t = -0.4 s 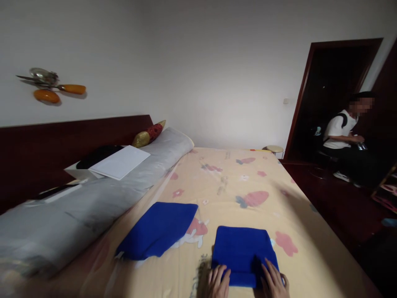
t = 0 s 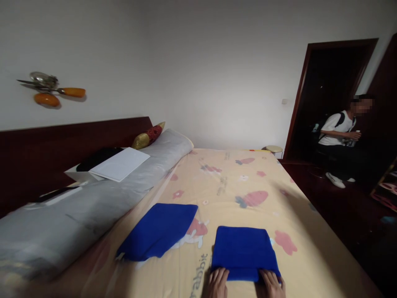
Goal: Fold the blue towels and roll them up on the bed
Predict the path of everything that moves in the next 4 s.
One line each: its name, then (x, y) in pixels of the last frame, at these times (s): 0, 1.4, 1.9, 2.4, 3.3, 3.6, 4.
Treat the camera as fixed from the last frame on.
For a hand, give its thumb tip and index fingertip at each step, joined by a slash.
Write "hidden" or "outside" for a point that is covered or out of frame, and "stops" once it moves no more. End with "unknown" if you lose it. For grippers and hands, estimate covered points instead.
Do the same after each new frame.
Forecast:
blue towel: (245, 254) (243, 260) (244, 258) (244, 258) (244, 255) (242, 261) (244, 262)
left hand: (218, 286)/(229, 270) (216, 278)/(219, 263) (239, 279)/(243, 263) (225, 277)/(228, 260) (218, 278)/(226, 263) (221, 278)/(226, 267) (240, 285)/(241, 268)
right hand: (262, 280)/(258, 270) (266, 282)/(266, 266) (250, 280)/(246, 267) (266, 280)/(261, 265) (263, 278)/(261, 265) (269, 282)/(262, 269) (245, 284)/(243, 268)

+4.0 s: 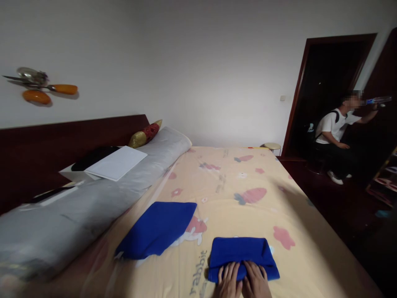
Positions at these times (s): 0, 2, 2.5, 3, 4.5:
left hand: (239, 279)/(239, 263) (214, 284)/(223, 265) (221, 273)/(224, 261) (223, 273)/(225, 259) (215, 283)/(220, 263)

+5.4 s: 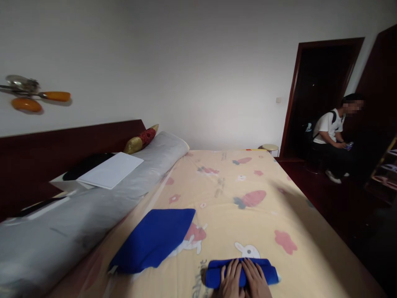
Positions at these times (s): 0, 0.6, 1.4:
left hand: (238, 290)/(242, 264) (234, 287)/(237, 261) (216, 281)/(221, 261)
right hand: (248, 286)/(240, 264) (253, 287)/(244, 262) (273, 279)/(263, 255)

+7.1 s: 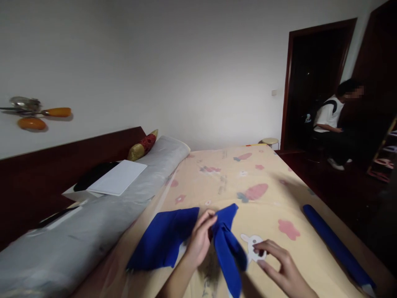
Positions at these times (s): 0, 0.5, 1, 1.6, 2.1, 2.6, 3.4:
blue towel: (227, 244) (253, 266) (266, 267) (262, 277) (259, 261) (242, 200) (251, 255)
left hand: (216, 217)/(214, 218) (244, 239)/(241, 245) (228, 278)/(228, 263) (201, 252)/(194, 260) (193, 227)/(192, 227) (179, 209)/(179, 209) (176, 295)/(182, 293)
right hand: (262, 261)/(256, 250) (257, 254)/(258, 257) (301, 251)/(300, 252) (311, 258)/(316, 260) (310, 227)/(311, 228) (315, 199)/(315, 197) (334, 286)/(330, 288)

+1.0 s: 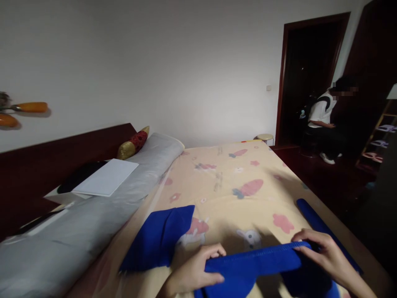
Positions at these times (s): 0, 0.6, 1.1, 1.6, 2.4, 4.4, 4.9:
blue towel: (261, 265) (257, 271) (254, 255) (237, 197) (247, 249) hidden (251, 247)
left hand: (223, 279)/(222, 263) (195, 252)/(188, 259) (187, 226)/(186, 227) (171, 209)/(172, 209) (172, 295)/(178, 292) unknown
right hand: (295, 246)/(294, 248) (304, 251)/(309, 253) (303, 221)/(304, 222) (308, 193)/(308, 192) (325, 274)/(321, 276) unknown

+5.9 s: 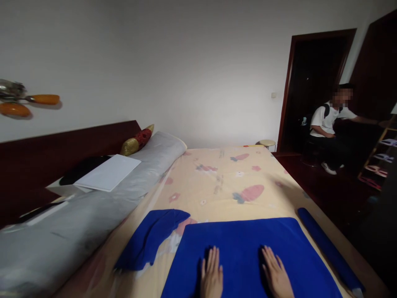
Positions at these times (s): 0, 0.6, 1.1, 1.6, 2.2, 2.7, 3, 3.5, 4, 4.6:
left hand: (217, 268)/(219, 251) (242, 271)/(243, 254) (242, 273)/(243, 254) (241, 274)/(243, 255) (181, 286)/(180, 268) (241, 248)/(243, 232) (210, 234)/(209, 224) (196, 233)/(193, 224) (239, 237)/(241, 222) (201, 230)/(195, 222)
right hand: (263, 268)/(262, 251) (281, 268)/(282, 250) (262, 269)/(262, 251) (261, 271)/(261, 253) (294, 275)/(296, 255) (240, 248)/(238, 234) (272, 233)/(272, 222) (288, 231)/(290, 221) (239, 236)/(237, 224) (284, 229)/(288, 219)

